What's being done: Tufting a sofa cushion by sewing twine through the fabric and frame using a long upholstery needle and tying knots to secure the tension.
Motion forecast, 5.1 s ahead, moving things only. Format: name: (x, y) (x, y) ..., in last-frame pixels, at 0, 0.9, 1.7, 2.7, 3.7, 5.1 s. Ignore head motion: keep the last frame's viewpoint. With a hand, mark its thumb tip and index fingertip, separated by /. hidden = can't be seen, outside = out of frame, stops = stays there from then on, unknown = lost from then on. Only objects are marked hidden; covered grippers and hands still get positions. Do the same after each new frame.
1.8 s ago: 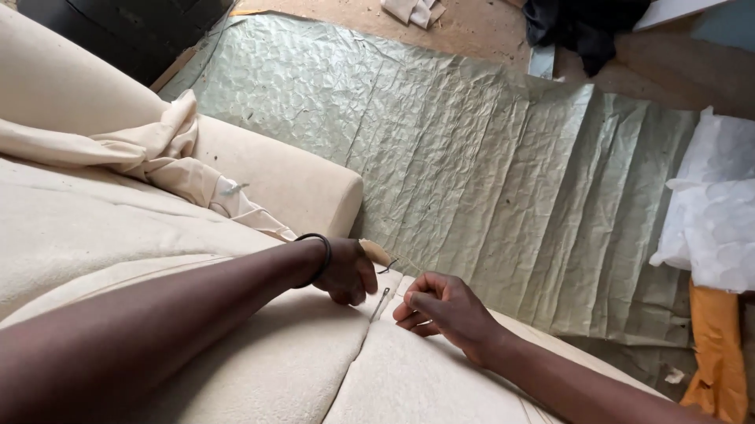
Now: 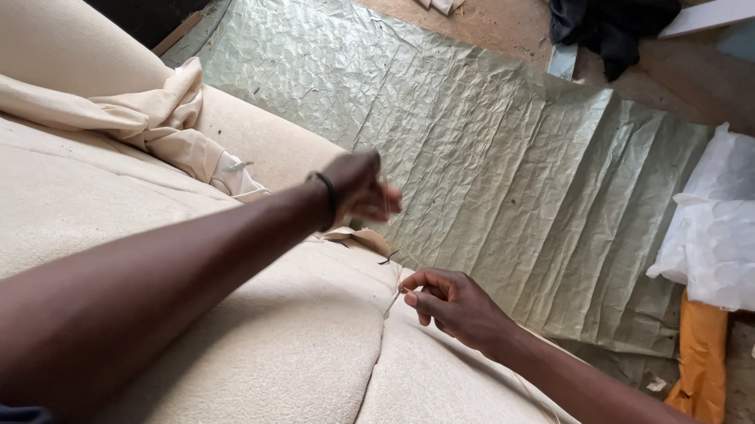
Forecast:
long upholstery needle: (395, 299) hidden hidden hidden hidden outside
left hand: (378, 180)/(374, 181) (328, 219)/(327, 185) (245, 365)/(255, 346) outside (310, 423)/outside outside
right hand: (402, 295)/(397, 295) (395, 286)/(397, 290) (349, 269)/(320, 241) outside outside outside

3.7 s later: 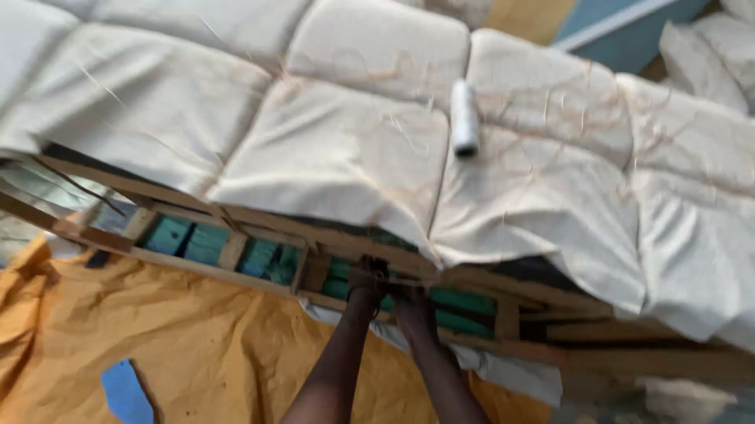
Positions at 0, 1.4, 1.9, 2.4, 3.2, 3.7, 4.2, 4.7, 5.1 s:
long upholstery needle: hidden (335, 332) (349, 378) (355, 387) (460, 189) (468, 101) (416, 66) (345, 175) (346, 157)
left hand: (381, 284)/(383, 288) (318, 404)/outside outside outside (458, 174)/(465, 189) (437, 97)/(450, 127) (439, 58)/(422, 72) (353, 188)/(361, 196) unknown
right hand: (398, 300)/(405, 298) (337, 385)/(343, 385) (369, 309)/(366, 314) (426, 364)/(390, 340) (483, 204)/(444, 181) (512, 108)/(439, 117) (409, 25)/(416, 39) (439, 80)/(430, 87) (423, 137)/(410, 138)

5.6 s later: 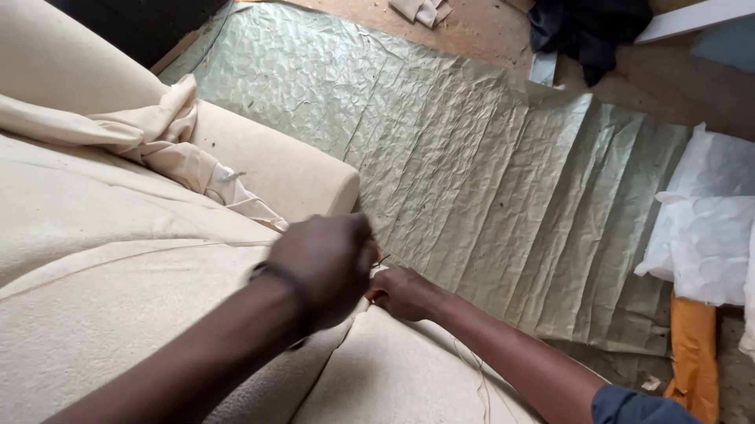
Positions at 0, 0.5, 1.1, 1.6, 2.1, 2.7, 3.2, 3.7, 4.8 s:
long upholstery needle: (247, 301) (255, 264) (283, 243) (301, 246) (301, 200) (396, 73) (398, 171) (444, 267) (507, 302)
strand of tan twine: (460, 351) (378, 295) (383, 293) (412, 245) (460, 229) (467, 343) stops
left hand: (370, 248)/(366, 250) (382, 250)/(379, 244) (384, 250)/(383, 249) (410, 245)/(405, 256) (394, 233)/(392, 241) (417, 61)/(447, 99) (407, 127)/(424, 162) (434, 222)/(420, 238) unknown
right hand: (374, 300)/(367, 302) (384, 298)/(368, 288) (397, 281)/(400, 283) (418, 237)/(421, 239) (528, 234)/(535, 244) (434, 259)/(436, 230) (443, 232)/(425, 233) (436, 257)/(421, 236) (431, 353)/(404, 342)

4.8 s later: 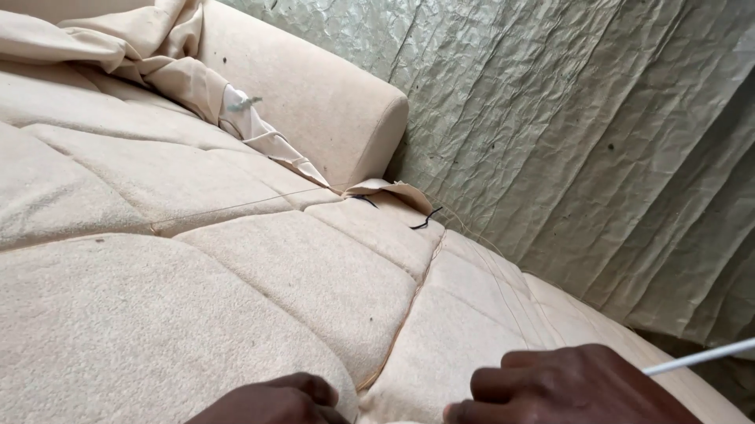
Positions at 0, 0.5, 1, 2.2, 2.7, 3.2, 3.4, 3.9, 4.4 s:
long upholstery needle: (667, 366) (655, 329) (654, 361) (591, 271) (592, 269) (546, 231) (568, 233) (559, 222) (576, 225)
right hand: (500, 423)/(455, 388) (469, 403)/(436, 389) outside (436, 411)/(437, 405) (440, 395)/(441, 389) (396, 396)/(422, 392) (425, 377)/(418, 385) (438, 359)/(417, 375) (417, 396)/(426, 397)

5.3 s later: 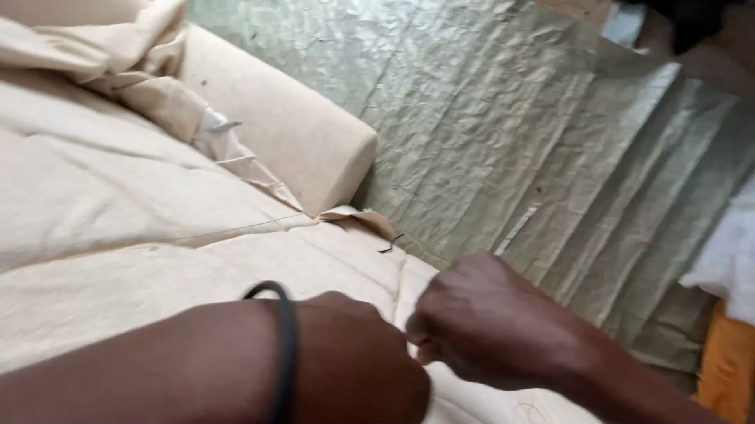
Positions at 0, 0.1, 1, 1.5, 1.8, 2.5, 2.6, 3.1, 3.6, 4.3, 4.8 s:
long upholstery needle: (500, 251) (478, 291) (447, 335) (420, 373) stops
strand of tan twine: hidden hidden hidden (400, 292) (422, 283) (512, 281) (483, 300) (518, 188) (462, 201) (465, 227) (468, 193)
left hand: (390, 420)/(374, 410) (364, 417)/(354, 417) (389, 401)/(380, 395) (369, 335)/(361, 312) (418, 325)/(408, 302) (367, 307)/(355, 287) (427, 299)/(423, 255) (488, 199)/(481, 235) (463, 200)/(463, 223) (447, 226)/(438, 239) (491, 185)/(474, 202)
right hand: (425, 347)/(447, 357) (438, 344)/(449, 346) (473, 305)/(501, 331) (393, 307)/(387, 300) (407, 281)/(397, 282) (621, 297)/(602, 295) (523, 309)/(521, 306) (597, 180)/(577, 179) (478, 165)/(457, 170) (521, 151)/(499, 144) (484, 201)/(487, 187)

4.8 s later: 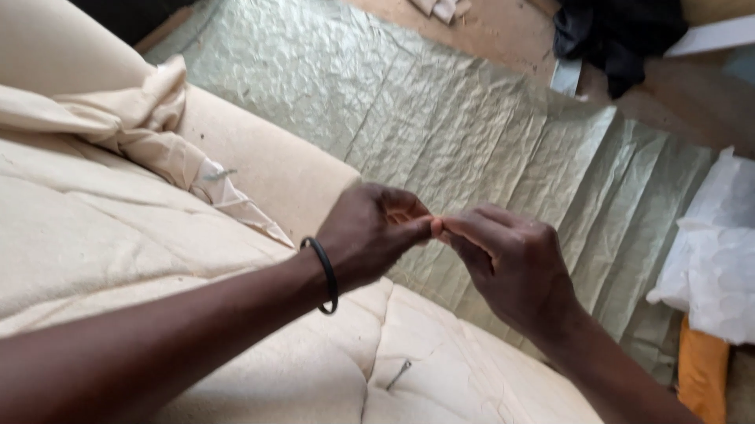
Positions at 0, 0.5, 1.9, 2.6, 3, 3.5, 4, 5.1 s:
strand of tan twine: (436, 226) (428, 369) (400, 369) (375, 300) hidden hidden hidden hidden
left hand: (445, 221)/(435, 234) (370, 396)/(364, 377) (383, 364)/(392, 375) (351, 209)/(332, 202) (313, 253)/(301, 255) outside unknown
right hand: (439, 233)/(441, 222) (430, 367)/(430, 377) (404, 375)/(402, 388) (401, 367)/(400, 375) (404, 354)/(397, 360) (368, 345)/(378, 308) unknown

